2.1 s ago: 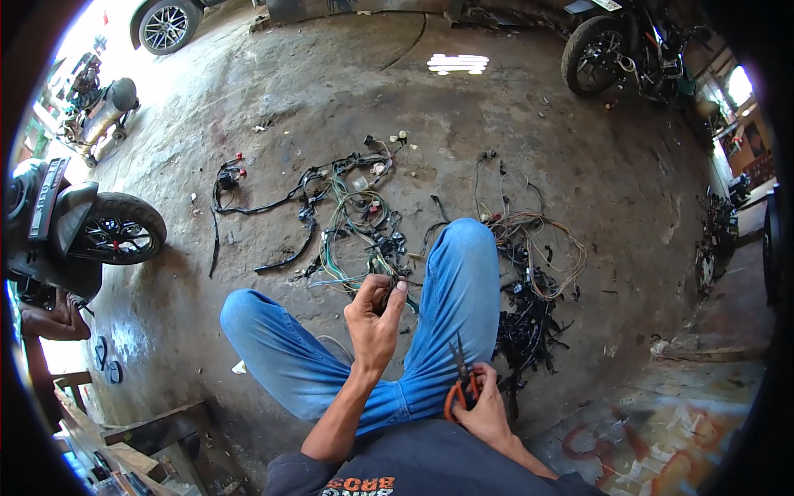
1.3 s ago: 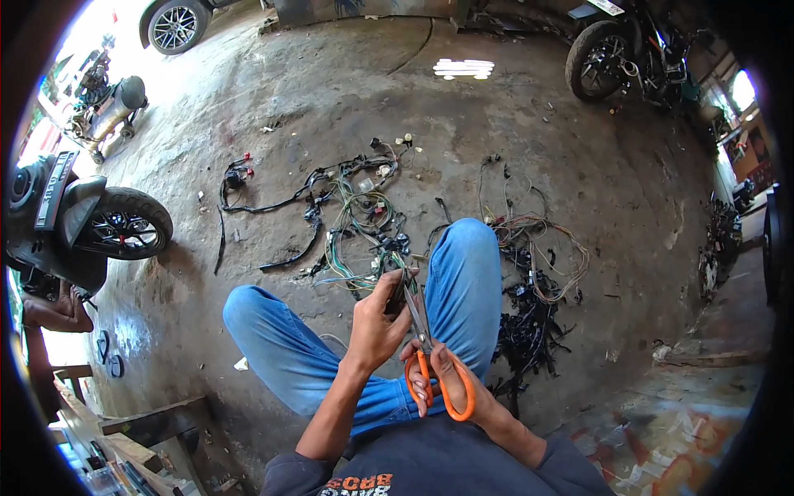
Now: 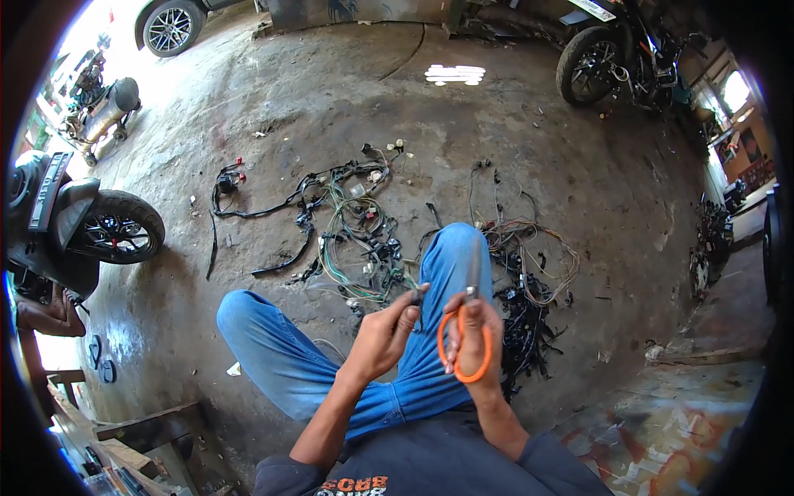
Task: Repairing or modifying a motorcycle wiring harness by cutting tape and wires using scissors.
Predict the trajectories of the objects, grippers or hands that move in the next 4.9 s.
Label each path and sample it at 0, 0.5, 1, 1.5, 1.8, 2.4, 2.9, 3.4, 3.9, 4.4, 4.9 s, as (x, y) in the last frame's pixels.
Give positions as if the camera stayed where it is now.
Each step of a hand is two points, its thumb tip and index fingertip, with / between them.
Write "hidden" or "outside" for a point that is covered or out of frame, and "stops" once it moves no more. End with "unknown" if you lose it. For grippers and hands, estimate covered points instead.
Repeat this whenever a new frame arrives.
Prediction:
orange-handled scissors: (471, 310) (443, 404) stops
multicolored wiring harness: (357, 233) (358, 230) (358, 231) (351, 232) (342, 235) (335, 216) (361, 214) (395, 205) (400, 206) (362, 214) (347, 218)
long black wire sleeve: (416, 308) (398, 320) (393, 328) (489, 318) (576, 307) hidden hidden hidden hidden hidden hidden
left hand: (415, 309)/(418, 287) (390, 285)/(413, 278) (388, 312)/(394, 280) (327, 282)/(344, 285) (271, 235)/(286, 243) (267, 109)/(274, 112) (364, 7)/(405, 24) (323, 193)/(307, 166) (326, 207)/(318, 212) (290, 189)/(310, 197) (257, 210)/(284, 206)
right hand: (466, 307)/(443, 322) (447, 414)/(451, 393) (398, 322)/(404, 320) (568, 298)/(557, 303) (626, 315)/(618, 319) (566, 277)/(573, 270) (370, 187)/(379, 153) (595, 98)/(570, 102) (596, 124)/(577, 124) (485, 171)/(483, 170) (435, 177)/(437, 170)

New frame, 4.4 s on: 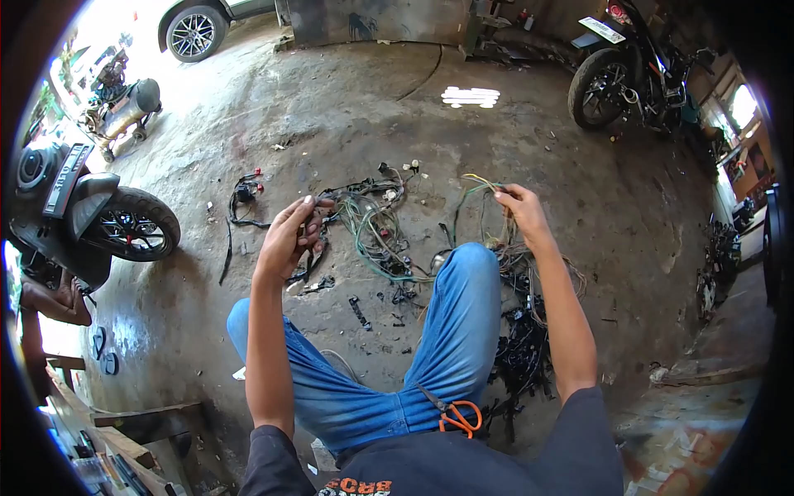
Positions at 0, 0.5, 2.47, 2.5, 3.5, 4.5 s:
left hand: (311, 201)/(330, 210) (280, 219)/(306, 216) (377, 295)/(374, 283) (382, 294)/(378, 281) (395, 296)/(403, 293) (391, 315)/(391, 314)
right hand: (499, 193)/(496, 192) (450, 197)/(453, 191) (399, 291)/(399, 278) (398, 295)/(401, 278) (407, 310)/(394, 285) (396, 315)/(405, 314)

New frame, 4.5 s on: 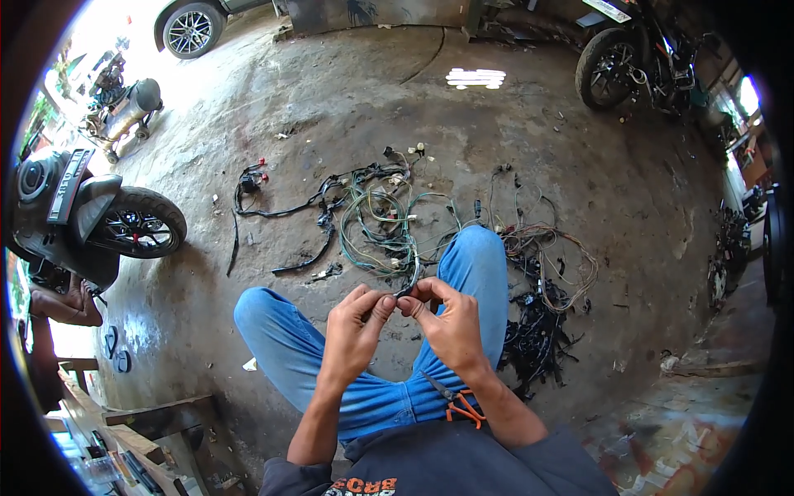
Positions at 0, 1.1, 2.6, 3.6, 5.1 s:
left hand: (396, 302)/(396, 301) (367, 277)/(375, 300) (408, 304)/(411, 307) (384, 291)/(397, 312) (382, 288)/(382, 307)
right hand: (401, 302)/(411, 300) (405, 283)/(394, 270) (446, 218)/(450, 209) (419, 291)/(405, 289) (412, 286)/(388, 258)

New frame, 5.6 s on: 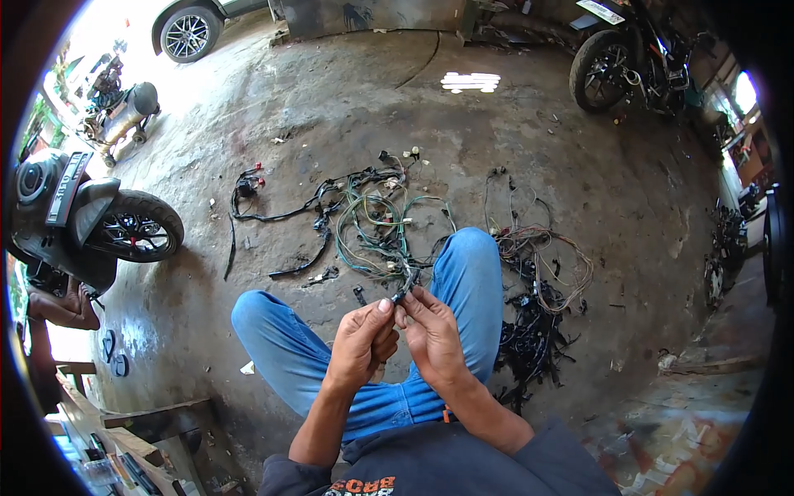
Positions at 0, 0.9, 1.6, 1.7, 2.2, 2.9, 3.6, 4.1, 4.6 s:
strip of black tape: (404, 290) (619, 189) (540, 288) (536, 304) hidden hidden hidden hidden hidden
left hand: (381, 298)/(401, 321) (399, 318)/(413, 328) (406, 298)/(421, 281) (405, 294)/(419, 278) (371, 259)/(385, 236) (370, 234)/(398, 230) (373, 228)/(380, 228) (377, 235)/(411, 227) (402, 281)/(419, 253)
right hand: (410, 297)/(403, 294) (616, 200)/(605, 188) (538, 303)/(536, 308) (535, 312)/(535, 320) (530, 326)/(537, 330) (442, 326)/(446, 326) (406, 332)/(419, 334) (432, 309)/(423, 328) (466, 405)/(470, 387)

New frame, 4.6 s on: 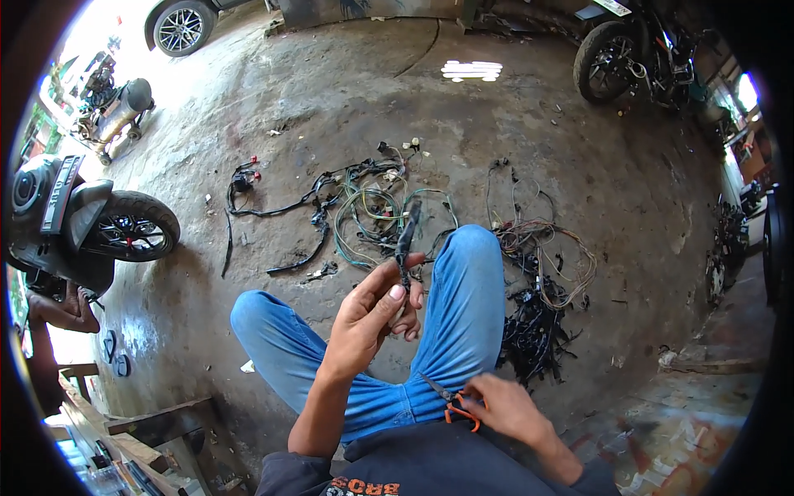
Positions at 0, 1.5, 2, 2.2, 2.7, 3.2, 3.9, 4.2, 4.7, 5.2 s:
orange-handled scissors: (453, 402) (433, 372) (445, 364) (450, 366) (448, 366) (459, 367) (442, 366) (446, 367) (450, 360) (474, 339)
left hand: (400, 288)/(418, 257) (396, 296)/(410, 281) (409, 303)/(411, 300) (413, 307)/(408, 302) (419, 310)/(415, 312) (413, 311)/(407, 312) (403, 301)/(412, 309) (407, 290)/(422, 299) (396, 283)/(411, 298) (375, 283)/(380, 323)
right hand: (467, 406)/(470, 388) (444, 392)/(424, 385) (443, 377)/(440, 384) (449, 369)/(440, 387) (451, 379)/(436, 385) (473, 371)/(460, 396) (445, 377)/(428, 384) (446, 378)/(438, 390) (434, 380)/(440, 374) (461, 348)/(449, 357)

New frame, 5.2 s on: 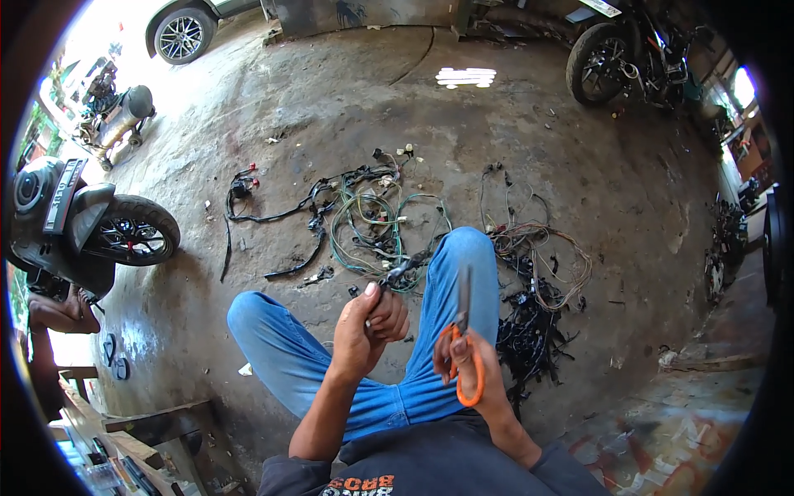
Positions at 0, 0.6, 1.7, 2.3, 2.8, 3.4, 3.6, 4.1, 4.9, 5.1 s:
orange-handled scissors: (463, 335) (444, 285) (430, 351) (419, 357) (421, 356) (420, 364) (420, 363) (434, 377) (415, 358) (418, 352)
left hand: (367, 281)/(371, 321) (293, 257)/(301, 294) (359, 268)/(374, 268) (357, 270)/(377, 274) (373, 274)/(391, 281) (374, 285)/(390, 283) (374, 284)/(394, 289) (364, 271)/(393, 274) (381, 282)/(407, 285) (391, 285)/(415, 294)
right hand: (452, 346)/(441, 356) (396, 302)/(424, 297) (420, 355)/(422, 358) (418, 374)/(414, 379) (411, 371)/(419, 374) (433, 359)/(419, 394) (433, 365)/(424, 393) (442, 383)/(413, 396) (417, 363)/(402, 368) (422, 359)/(409, 369)

